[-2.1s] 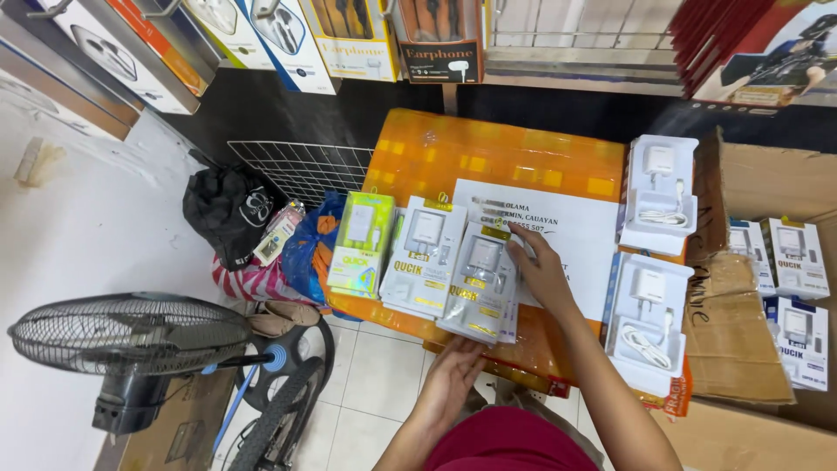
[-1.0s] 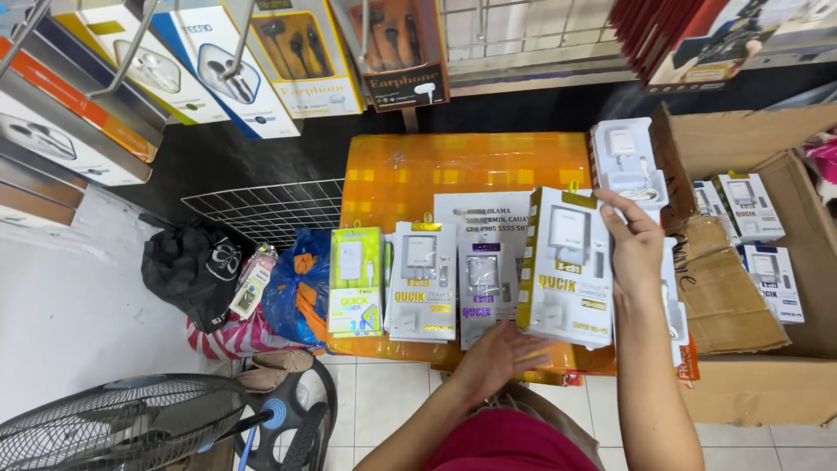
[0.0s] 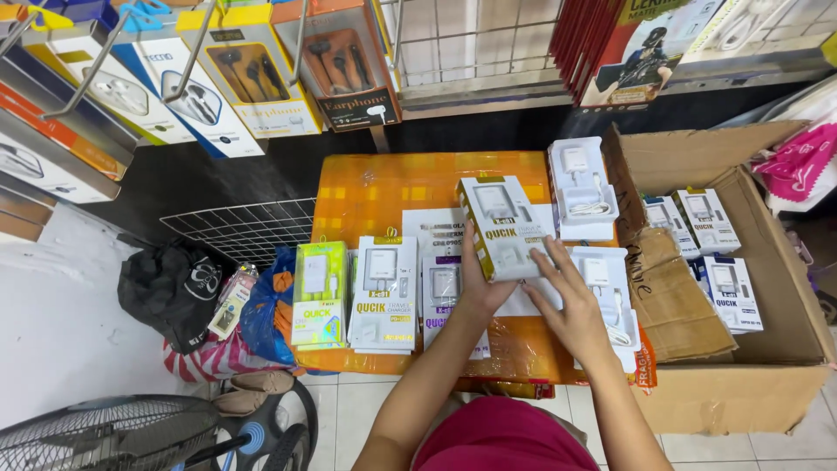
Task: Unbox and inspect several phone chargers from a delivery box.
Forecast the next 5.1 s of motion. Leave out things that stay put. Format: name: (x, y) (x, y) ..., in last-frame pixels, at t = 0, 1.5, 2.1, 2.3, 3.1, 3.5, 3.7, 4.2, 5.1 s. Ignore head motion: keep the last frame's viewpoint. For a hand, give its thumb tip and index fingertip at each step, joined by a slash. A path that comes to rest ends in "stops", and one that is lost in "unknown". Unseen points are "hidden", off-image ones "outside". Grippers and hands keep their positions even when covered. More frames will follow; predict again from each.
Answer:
white and gold QUCIK charger box: (504, 228) (518, 244) (511, 237) (500, 232) (493, 224) (487, 223) (482, 224) (501, 225) (467, 227)
left hand: (468, 222)/(511, 210) (480, 242)/(517, 235) (526, 294)/(494, 239) (507, 284)/(479, 235) (511, 281)/(476, 231) (502, 278)/(471, 232) (496, 273)/(470, 229) (486, 261)/(493, 233) (426, 220)/(464, 207)
right hand: (531, 285)/(537, 246) (578, 271)/(555, 269) (568, 265)/(576, 249) (574, 271)/(566, 262) (539, 281)/(521, 274) (534, 280)/(519, 279) (533, 279)/(520, 278) (537, 291)/(520, 288) (542, 324)/(519, 314)

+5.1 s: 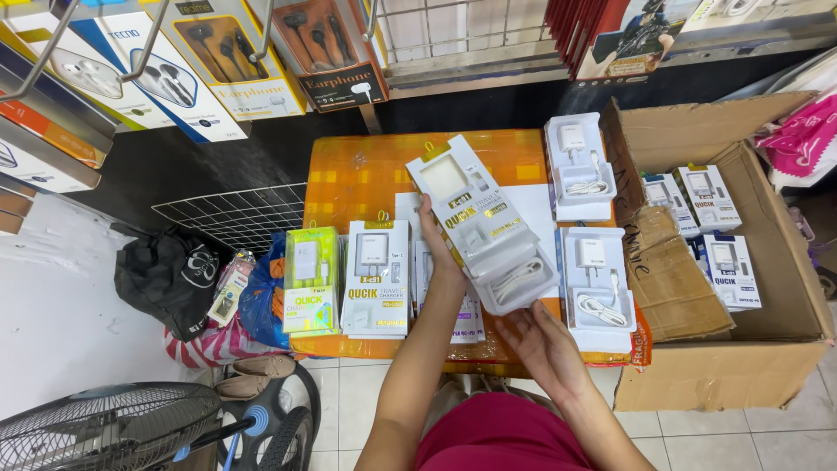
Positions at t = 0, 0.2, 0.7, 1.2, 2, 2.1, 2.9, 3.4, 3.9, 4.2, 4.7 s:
white and gold QUCIK charger box: (464, 203) (474, 209) (482, 195) (475, 189) (512, 217) (521, 226) (521, 254) (525, 259) (529, 271) (525, 285) (526, 289)
white tray with charger and coiled cable: (501, 259) (509, 265) (524, 281) (542, 293) (628, 240) (615, 226) (530, 244) (538, 261) (539, 265) (538, 278) (536, 281)
left hand: (422, 196)/(461, 182) (432, 200)/(475, 187) (440, 186)/(480, 178) (434, 184)/(467, 174) (465, 197)/(495, 190) (476, 204)/(508, 197) (495, 231)/(517, 230) (511, 244)/(502, 230) (511, 246)/(494, 225) (511, 260)/(494, 241) (509, 266)/(495, 251)
right hand: (541, 301)/(518, 291) (573, 287)/(554, 261) (558, 305)/(557, 267) (582, 322)/(576, 284) (669, 288)/(671, 250) (655, 271)/(661, 233) (592, 249)/(579, 227) (573, 259)/(568, 233) (570, 260)/(566, 240) (600, 265)/(602, 243) (580, 282)/(579, 259)

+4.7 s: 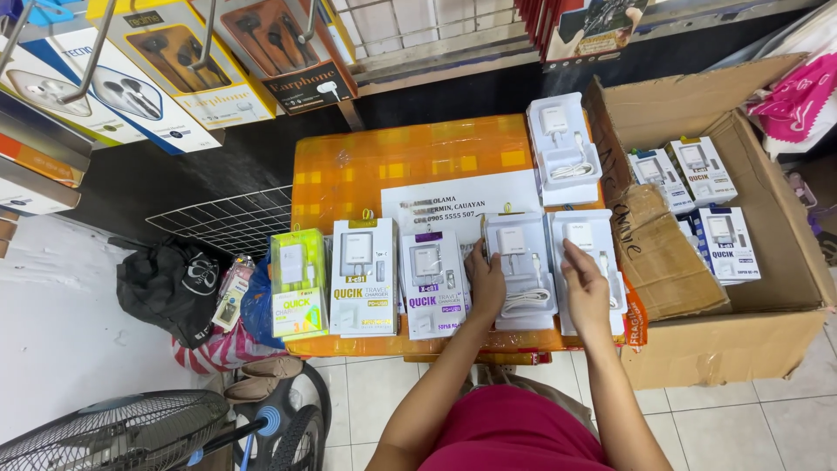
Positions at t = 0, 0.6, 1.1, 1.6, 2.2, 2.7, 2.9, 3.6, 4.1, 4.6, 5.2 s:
white tray with charger and coiled cable: (521, 267) (508, 287) stops
white and purple QUCIK charger box: (433, 284) (433, 284) (427, 284) (431, 287) (465, 267) (505, 227) (496, 236) (462, 227) (454, 228) (466, 238) (463, 231)
left hand: (496, 253)/(482, 239) (482, 320)/(462, 280) (419, 350)/(402, 335) (424, 341)/(432, 326) (452, 318)/(453, 301) (468, 266)/(472, 257) (445, 222)/(486, 216) (420, 211)/(462, 194) (417, 211)/(454, 194) (436, 213)/(470, 205) (431, 206)/(470, 200)
right hand: (567, 264)/(565, 242) (493, 227)/(488, 201) (418, 227)/(414, 215) (421, 232)/(408, 221) (463, 207)/(463, 173) (536, 220)/(535, 194) (529, 224)/(526, 195) (506, 270)/(489, 242) (502, 269)/(487, 242) (502, 285)/(485, 236) (504, 287)/(483, 239)

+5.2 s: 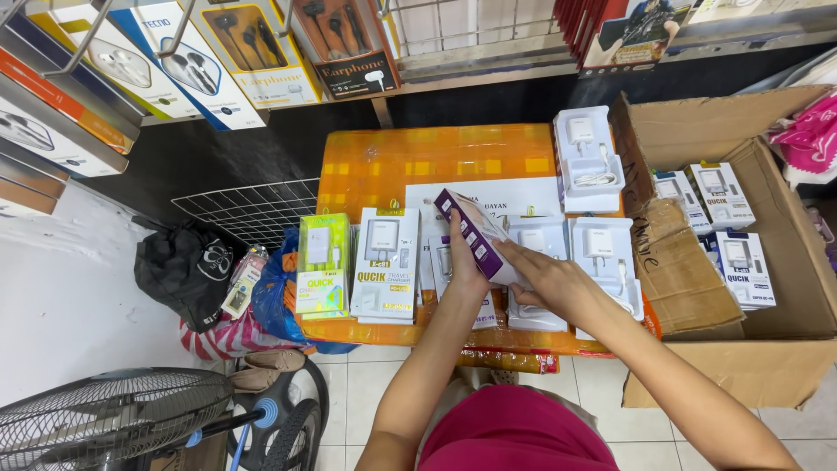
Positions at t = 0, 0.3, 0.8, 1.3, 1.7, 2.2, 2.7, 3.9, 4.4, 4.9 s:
white and purple QUCIK charger box: (480, 235) (468, 230) (467, 234) (483, 238) (497, 236) (510, 231) (517, 242) (473, 207) stops
left hand: (450, 211)/(488, 209) (442, 210)/(476, 205) (439, 216)/(475, 210) (449, 214)/(488, 207) (460, 210)/(503, 211) (463, 208)/(504, 205) (472, 225)/(481, 214) (494, 245)/(434, 210) (487, 246)/(423, 217) (494, 248)/(426, 214)
right hand: (517, 292)/(499, 243) (514, 279)/(502, 243) (518, 275)/(501, 242) (506, 289)/(498, 249) (519, 288)/(520, 264) (517, 292)/(529, 261) (512, 307)/(554, 232) (537, 264)/(516, 257) (524, 273)/(505, 261) (526, 264)/(507, 258)

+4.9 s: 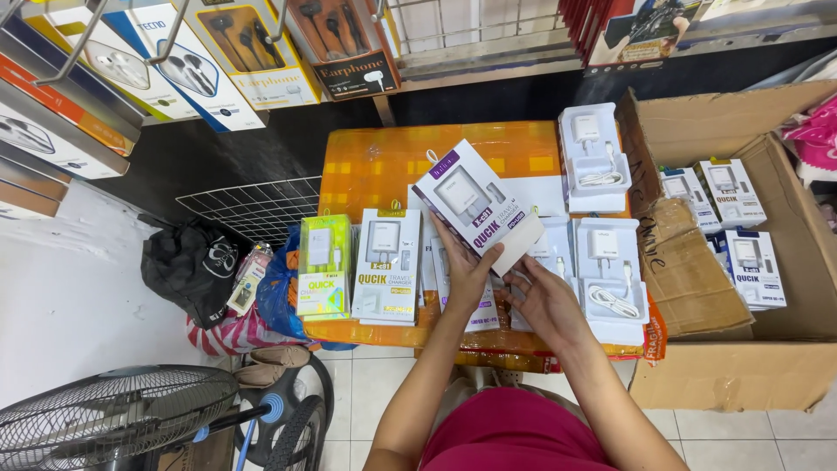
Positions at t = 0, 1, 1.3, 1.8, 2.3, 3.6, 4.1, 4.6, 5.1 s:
white and purple QUCIK charger box: (475, 205) (466, 197) (470, 204) (438, 179) (445, 188) (525, 260) (522, 270) (524, 257) (515, 185)
white tray with charger and coiled cable: hidden (518, 253) (529, 266) (526, 265) (625, 257) (534, 245) (529, 253) (526, 243) (518, 167)
left hand: (500, 245)/(431, 211) (483, 228)/(431, 201) (463, 222)/(432, 199) (395, 181)/(427, 156) (394, 189)/(418, 167) (508, 227)/(493, 210) (504, 229)/(477, 207) (507, 242)/(482, 217) (495, 171)/(473, 152)
right hand: (532, 261)/(513, 255) (547, 268)/(540, 251) (541, 281)/(558, 242) (556, 297)/(568, 256) (663, 311)/(673, 267) (579, 247)/(582, 220) (570, 253)/(559, 234) (555, 255)/(557, 229) (550, 222)/(557, 197)

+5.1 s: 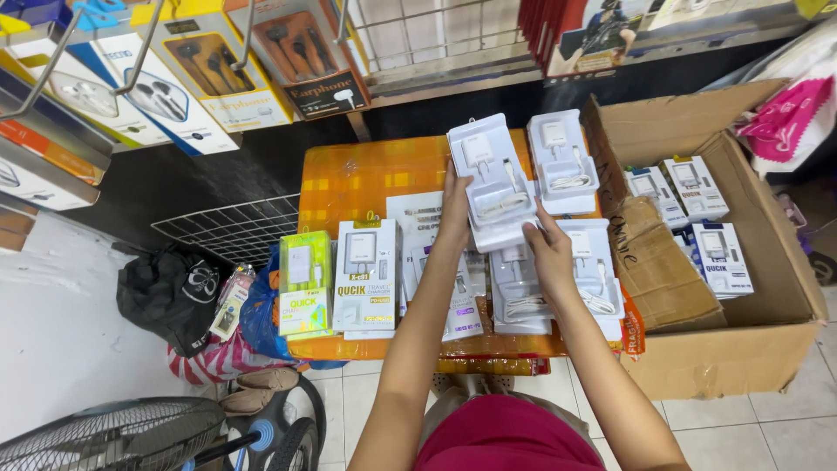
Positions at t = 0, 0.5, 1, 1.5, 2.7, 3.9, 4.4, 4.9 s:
white and purple QUCIK charger box: (492, 192) (491, 163) (507, 168) hidden hidden hidden hidden hidden
white tray with charger and coiled cable: (492, 175) (497, 147) (507, 151) (501, 161) stops
white and purple QUCIK charger box: (447, 290) (447, 290) (447, 290) (447, 290) (478, 255) (463, 225) (461, 223) (453, 225)
left hand: (471, 179)/(449, 162) (477, 149)/(462, 137) (493, 156)/(481, 143) (474, 326)/(463, 293) (465, 319)/(436, 274) (433, 226)/(479, 213) (442, 226)/(480, 214) (453, 229)/(482, 218)
right hand: (526, 228)/(533, 203) (520, 203)/(535, 179) (533, 232)/(530, 214) (475, 233)/(465, 219) (487, 198)/(483, 191) (514, 260)/(507, 237) (516, 258)/(510, 234) (515, 258)/(506, 227)

